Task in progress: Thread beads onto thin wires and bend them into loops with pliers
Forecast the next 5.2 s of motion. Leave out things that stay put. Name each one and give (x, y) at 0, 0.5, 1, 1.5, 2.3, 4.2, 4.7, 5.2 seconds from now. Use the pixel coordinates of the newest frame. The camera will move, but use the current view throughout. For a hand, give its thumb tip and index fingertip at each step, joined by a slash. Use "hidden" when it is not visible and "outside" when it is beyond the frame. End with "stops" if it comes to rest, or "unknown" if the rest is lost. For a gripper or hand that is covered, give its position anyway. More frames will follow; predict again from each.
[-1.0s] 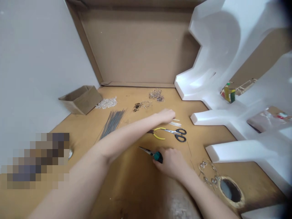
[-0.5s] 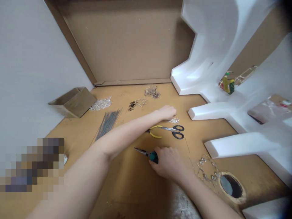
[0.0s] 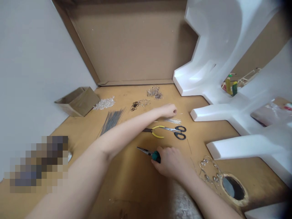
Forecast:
single thin silver wire: hidden hidden hidden hidden hidden (119, 114) (118, 113) (94, 58)
left hand: (174, 116)/(174, 117) (173, 117)/(173, 118) (171, 113)/(171, 114) (115, 124)/(116, 126) (117, 125)/(118, 125) (119, 125)/(121, 123) (120, 120)/(118, 121) (97, 84)/(102, 82)

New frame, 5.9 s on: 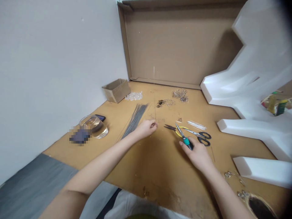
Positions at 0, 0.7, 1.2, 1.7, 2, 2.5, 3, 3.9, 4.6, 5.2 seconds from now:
green-handled needle-nose pliers: (185, 140) (182, 143) (181, 145) (182, 144) (182, 145) (180, 146) (200, 135) (185, 147) (185, 149) (185, 149)
single thin silver wire: (155, 100) (168, 132) (169, 133) (165, 128) (168, 133) (167, 129) (189, 120) (177, 135) (178, 137) (179, 143)
left hand: (156, 127)/(156, 128) (173, 136)/(173, 139) (174, 140)/(174, 142) (173, 139)/(171, 144) (174, 141)/(174, 146) (170, 135)/(172, 136) (172, 144)/(172, 147) (173, 147)/(179, 143) (174, 149)/(178, 149) (175, 153)/(181, 152)
right hand: (182, 142)/(186, 147) (174, 147)/(177, 151) (174, 149)/(174, 152) (176, 149)/(174, 152) (176, 152)/(175, 153) (173, 151)/(174, 156) (190, 136)/(191, 136) (184, 154)/(179, 153) (182, 157)/(178, 154) (184, 158)/(180, 158)

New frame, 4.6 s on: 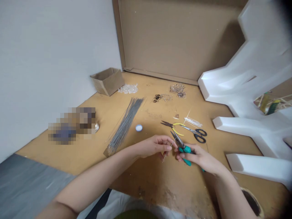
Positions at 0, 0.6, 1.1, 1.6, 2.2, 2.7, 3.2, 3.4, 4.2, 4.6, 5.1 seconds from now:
green-handled needle-nose pliers: (183, 148) (184, 148) (183, 149) (183, 149) (180, 147) (180, 148) (177, 150) (177, 151) (191, 142) (190, 142) (192, 137)
single thin silver wire: (177, 135) (178, 142) (177, 143) (177, 144) (176, 141) (182, 125) (182, 132) (180, 132) (164, 114) (171, 119) (181, 132)
left hand: (173, 149)/(177, 149) (174, 153)/(180, 152) (174, 154)/(180, 151) (174, 154)/(180, 152) (171, 152)/(175, 152) (169, 136)/(167, 138) (178, 137)/(177, 139) (179, 138)/(177, 140) (166, 125)/(163, 126) (165, 131)/(164, 132) (177, 149)/(176, 149)
right hand: (181, 156)/(176, 153) (182, 157)/(178, 157) (182, 158)/(180, 161) (180, 156)/(181, 161) (175, 151)/(179, 155) (178, 149)/(180, 152) (176, 152)/(180, 154) (176, 152)/(180, 154) (190, 144)/(191, 144) (187, 143)/(189, 144) (182, 142)/(178, 139)

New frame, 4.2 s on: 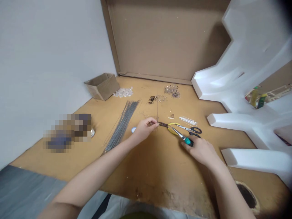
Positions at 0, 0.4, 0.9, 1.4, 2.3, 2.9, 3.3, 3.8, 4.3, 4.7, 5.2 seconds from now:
green-handled needle-nose pliers: (186, 140) (185, 140) (185, 135) (182, 139) (185, 139) (179, 144) (179, 144) (179, 144) (178, 144) (177, 142) (175, 146)
single thin silver wire: (157, 114) (165, 119) (174, 131) (175, 136) (169, 127) (173, 139) (171, 142) (171, 143) (170, 141) (166, 144) (171, 130)
left hand: (160, 125)/(157, 126) (160, 131)/(159, 133) (170, 148)/(170, 148) (172, 151)/(172, 153) (165, 138)/(167, 138) (169, 147)/(171, 148) (168, 149)/(171, 150) (168, 149)/(172, 150) (167, 149)/(169, 149) (165, 152)/(163, 153) (170, 131)/(169, 132)
right hand: (184, 142)/(186, 142) (182, 142)/(184, 142) (175, 141)/(172, 138) (172, 144)/(173, 144) (178, 144)/(176, 140) (175, 149)/(170, 147) (175, 149)/(174, 152) (175, 149)/(177, 156) (172, 146)/(175, 150) (175, 143)/(177, 145) (176, 148)/(176, 146)

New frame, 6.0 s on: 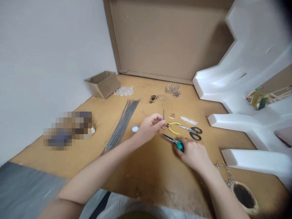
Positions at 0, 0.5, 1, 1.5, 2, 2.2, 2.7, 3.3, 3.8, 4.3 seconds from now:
green-handled needle-nose pliers: (178, 144) (186, 137) (184, 140) (183, 142) (181, 144) (181, 145) (181, 145) (178, 143) (181, 140) (170, 151)
single thin silver wire: (164, 120) (162, 125) (167, 135) (167, 136) (172, 146) (171, 147) (171, 148) (167, 144) (166, 148) (167, 117)
left hand: (166, 123)/(164, 124) (163, 133)/(161, 134) (169, 140)/(168, 140) (168, 140)/(169, 140) (171, 153)/(178, 147) (171, 154)/(179, 146) (171, 154)/(179, 144) (166, 151)/(174, 142) (165, 155)/(172, 149) (169, 119)/(166, 119)
right hand: (178, 146)/(178, 141) (184, 139)/(185, 138) (179, 145)/(176, 142) (179, 148)/(176, 147) (178, 150)/(176, 153) (178, 151)/(177, 154) (177, 150)/(178, 156) (172, 145)/(174, 150) (179, 140)/(182, 141) (172, 154)/(173, 152)

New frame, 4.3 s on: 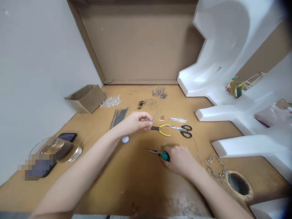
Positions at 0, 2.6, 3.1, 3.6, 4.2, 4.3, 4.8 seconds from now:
bunch of short silver wires: (178, 120) (178, 120) (181, 119) (181, 112) (181, 110) (181, 110) (177, 109)

